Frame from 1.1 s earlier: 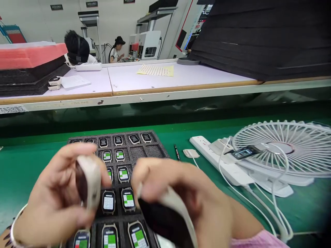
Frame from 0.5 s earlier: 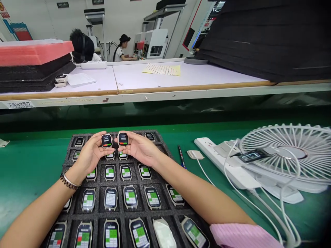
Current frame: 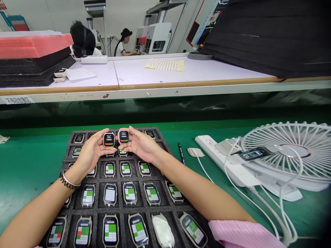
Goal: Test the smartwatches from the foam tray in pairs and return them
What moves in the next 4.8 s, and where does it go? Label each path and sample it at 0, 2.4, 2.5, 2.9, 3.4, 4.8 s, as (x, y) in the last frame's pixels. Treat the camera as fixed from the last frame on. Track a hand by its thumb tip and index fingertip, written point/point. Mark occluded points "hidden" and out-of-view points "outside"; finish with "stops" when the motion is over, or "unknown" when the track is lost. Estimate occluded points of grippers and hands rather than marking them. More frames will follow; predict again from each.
smartwatch with silver case: (109, 139) hidden hidden (107, 138) (110, 141) (106, 108)
smartwatch with silver case: (124, 136) hidden hidden (121, 136) (123, 139) (126, 106)

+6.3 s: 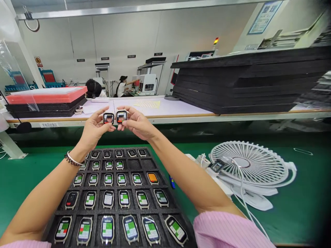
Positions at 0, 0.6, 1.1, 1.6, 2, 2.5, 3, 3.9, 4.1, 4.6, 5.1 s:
smartwatch with silver case: (109, 118) (110, 150) (111, 155) (111, 156) (112, 157) (109, 155) (108, 156) (112, 155) (122, 152) (137, 162) (137, 164)
smartwatch with silver case: (122, 116) (119, 148) (119, 151) (119, 153) (120, 152) (120, 151) (121, 152) (128, 149) (140, 150) (150, 161) hidden
left hand: (115, 125)/(109, 107) (115, 153)/(111, 144) (114, 157)/(113, 148) (113, 160)/(113, 150) (112, 160)/(113, 150) (110, 157)/(109, 148) (107, 155)/(108, 150) (116, 153)/(112, 149) (127, 157)/(123, 148) (140, 168)/(138, 159) (106, 167)/(106, 159)
right hand: (122, 124)/(118, 110) (119, 152)/(116, 145) (119, 156)/(117, 149) (121, 159)/(117, 151) (120, 159)/(118, 151) (122, 161)/(118, 150) (121, 159)/(119, 150) (125, 153)/(124, 147) (139, 157)/(135, 147) (148, 167)/(143, 157) (132, 168)/(128, 159)

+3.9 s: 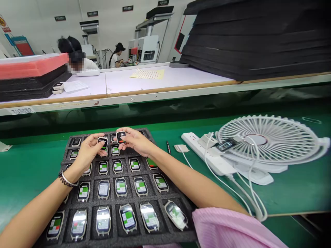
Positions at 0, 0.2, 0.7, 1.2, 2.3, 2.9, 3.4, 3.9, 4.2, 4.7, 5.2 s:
smartwatch with silver case: (102, 143) (115, 139) (135, 146) (132, 148) stops
smartwatch with silver case: (121, 137) (135, 137) (148, 145) hidden (143, 145) stops
smartwatch with silver case: (103, 152) (103, 152) (103, 152) (103, 152) (101, 146) (103, 148) (103, 149) (103, 149) (102, 147) (99, 145) (103, 147)
smartwatch with silver case: (116, 149) (116, 149) (116, 149) (116, 149) (114, 141) (115, 143) stops
left hand: (108, 141)/(104, 136) (121, 144)/(117, 133) (137, 152)/(134, 143) (99, 155)/(99, 145) (105, 151)/(101, 139) (101, 146)/(104, 142) (104, 149)/(104, 143) (103, 149)/(104, 143) (103, 151)/(102, 141) (102, 150)/(100, 138) (103, 150)/(103, 140)
right hand: (119, 139)/(118, 132) (136, 143)/(131, 131) (146, 151)/(140, 140) (128, 153)/(124, 144) (114, 150)/(113, 135) (112, 142)/(114, 138) (114, 148)/(113, 139) (114, 148)/(112, 139) (115, 150)/(111, 138) (115, 150)/(112, 137) (112, 145)/(113, 139)

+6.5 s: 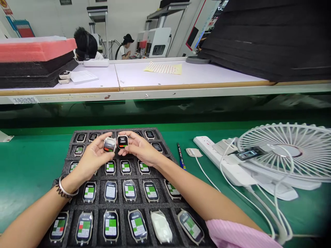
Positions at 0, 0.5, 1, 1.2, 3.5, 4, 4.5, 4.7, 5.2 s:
smartwatch with silver case: (110, 145) (108, 141) (106, 136) (106, 134) hidden hidden (87, 123) (107, 131) (111, 133)
smartwatch with silver case: (123, 141) (140, 206) (162, 161) (127, 137) hidden hidden hidden (122, 131) (125, 132)
right hand: (123, 150)/(120, 135) outside/(132, 215) (177, 189)/(138, 142) (140, 145)/(122, 126) unknown

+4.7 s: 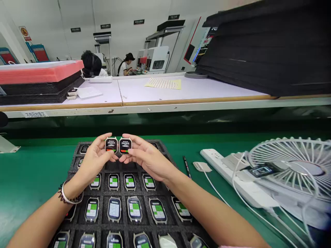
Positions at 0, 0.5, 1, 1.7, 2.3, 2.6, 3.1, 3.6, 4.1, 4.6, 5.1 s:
smartwatch with silver case: (111, 145) (115, 146) (117, 147) (106, 120) (89, 41) (85, 28) (113, 143) (114, 151) (115, 154) (113, 156) (114, 157)
smartwatch with silver case: (126, 145) (129, 145) (130, 146) (124, 118) (119, 40) (124, 29) (128, 140) (127, 149) (127, 152) stops
left hand: (117, 150)/(112, 134) (118, 152)/(115, 136) (118, 149)/(117, 137) (111, 127)/(108, 108) (105, 67)/(89, 20) (110, 60)/(90, 7) (120, 153)/(115, 131) (121, 155)/(116, 142) (119, 157)/(117, 146) (111, 152)/(112, 147) (111, 154)/(114, 148)
right hand: (127, 150)/(123, 136) (129, 155)/(124, 139) (127, 152)/(125, 140) (126, 113)/(120, 110) (122, 60)/(111, 22) (126, 51)/(113, 12) (132, 152)/(123, 131) (128, 154)/(122, 142) (128, 158)/(123, 146) (127, 153)/(124, 147) (128, 150)/(124, 148)

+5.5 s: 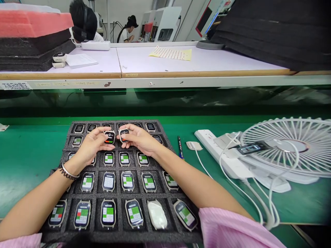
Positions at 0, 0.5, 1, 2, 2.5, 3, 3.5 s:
smartwatch with silver case: (109, 137) (108, 135) (107, 144) (107, 144) hidden hidden hidden
smartwatch with silver case: (77, 141) (77, 141) (77, 141) (103, 127) (107, 136) (110, 140) (109, 139)
smartwatch with silver case: (88, 146) (88, 146) (88, 146) (114, 133) (120, 134) (124, 137) (122, 137)
left hand: (109, 136)/(110, 129) (111, 142)/(110, 129) (88, 136)/(91, 126) (105, 136)/(101, 121) (111, 143)/(109, 129) (109, 135)/(110, 131) (111, 139)/(110, 132)
right hand: (120, 136)/(120, 130) (122, 142)/(119, 127) (118, 143)/(114, 132) (113, 143)/(115, 126) (120, 144)/(116, 128) (120, 132)/(119, 130) (120, 140)/(118, 131)

